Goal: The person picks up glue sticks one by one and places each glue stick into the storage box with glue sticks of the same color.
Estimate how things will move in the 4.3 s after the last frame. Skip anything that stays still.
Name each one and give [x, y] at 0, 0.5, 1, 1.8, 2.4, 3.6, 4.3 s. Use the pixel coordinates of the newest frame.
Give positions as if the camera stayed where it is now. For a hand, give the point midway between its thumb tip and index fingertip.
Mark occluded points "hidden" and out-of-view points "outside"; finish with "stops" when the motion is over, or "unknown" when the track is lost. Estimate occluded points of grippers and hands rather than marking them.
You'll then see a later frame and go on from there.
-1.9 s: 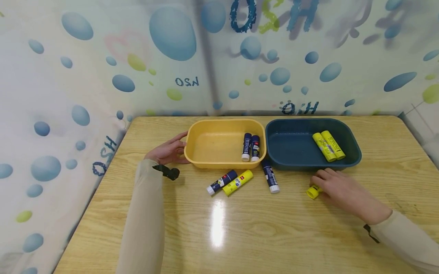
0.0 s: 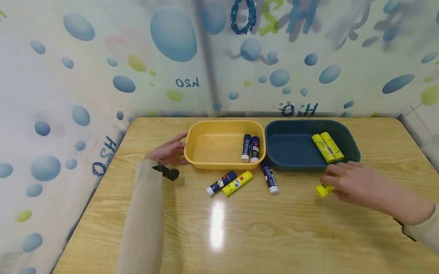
yellow glue stick: [327, 189] [324, 178] [322, 164] [315, 156] [313, 158] [313, 152] [313, 152]
right hand: [327, 190] [326, 180] [325, 166] [313, 154] [307, 156] [300, 156] [293, 165]

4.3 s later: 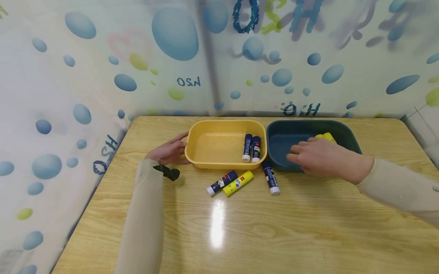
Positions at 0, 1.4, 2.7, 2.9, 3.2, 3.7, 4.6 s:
right hand: [295, 166] [277, 186] [269, 184] [271, 186] [272, 190] [272, 195] [270, 186]

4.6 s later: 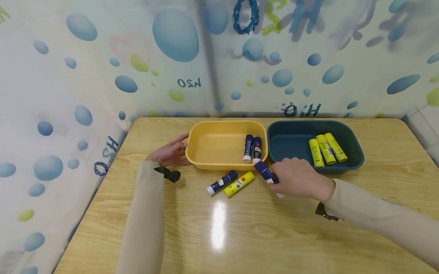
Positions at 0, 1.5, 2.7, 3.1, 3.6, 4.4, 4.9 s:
dark blue glue stick: [269, 177] [243, 145] [234, 152] [236, 149] stops
right hand: [271, 186] [242, 150] [230, 148] [226, 149] [223, 162] [226, 182] [232, 187]

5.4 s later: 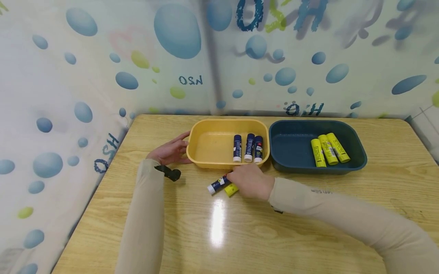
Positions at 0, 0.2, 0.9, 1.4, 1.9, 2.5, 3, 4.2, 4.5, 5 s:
yellow glue stick: [233, 189] [234, 190] [239, 194] [243, 197] [255, 197] [271, 188] [289, 175] [306, 150] [306, 151] [303, 158]
right hand: [233, 186] [233, 186] [235, 190] [240, 194] [253, 197] [268, 189] [286, 178] [302, 154] [302, 153] [299, 157]

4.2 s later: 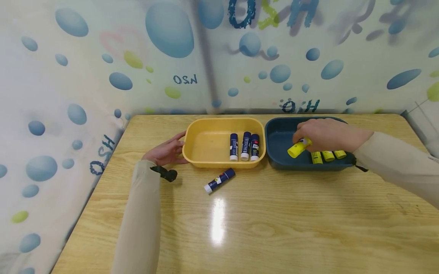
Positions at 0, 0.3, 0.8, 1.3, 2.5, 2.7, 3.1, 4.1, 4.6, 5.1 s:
yellow glue stick: [301, 147] [302, 148] [299, 155] [306, 157] hidden hidden hidden [303, 151] stops
dark blue glue stick: [219, 180] [219, 180] [219, 180] [219, 180] [219, 180] [219, 180] [219, 180] [219, 180] [219, 180] [214, 187]
right hand: [298, 152] [298, 151] [295, 155] [298, 155] [279, 158] [275, 162] [266, 168] [239, 187] [219, 183] [210, 182]

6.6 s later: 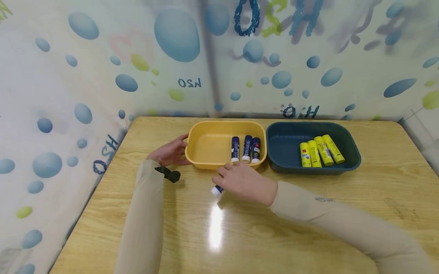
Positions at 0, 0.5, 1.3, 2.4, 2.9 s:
dark blue glue stick: [219, 188] [226, 175] [229, 159] [227, 159] [231, 158]
right hand: [218, 182] [225, 169] [224, 152] [220, 158] [226, 157]

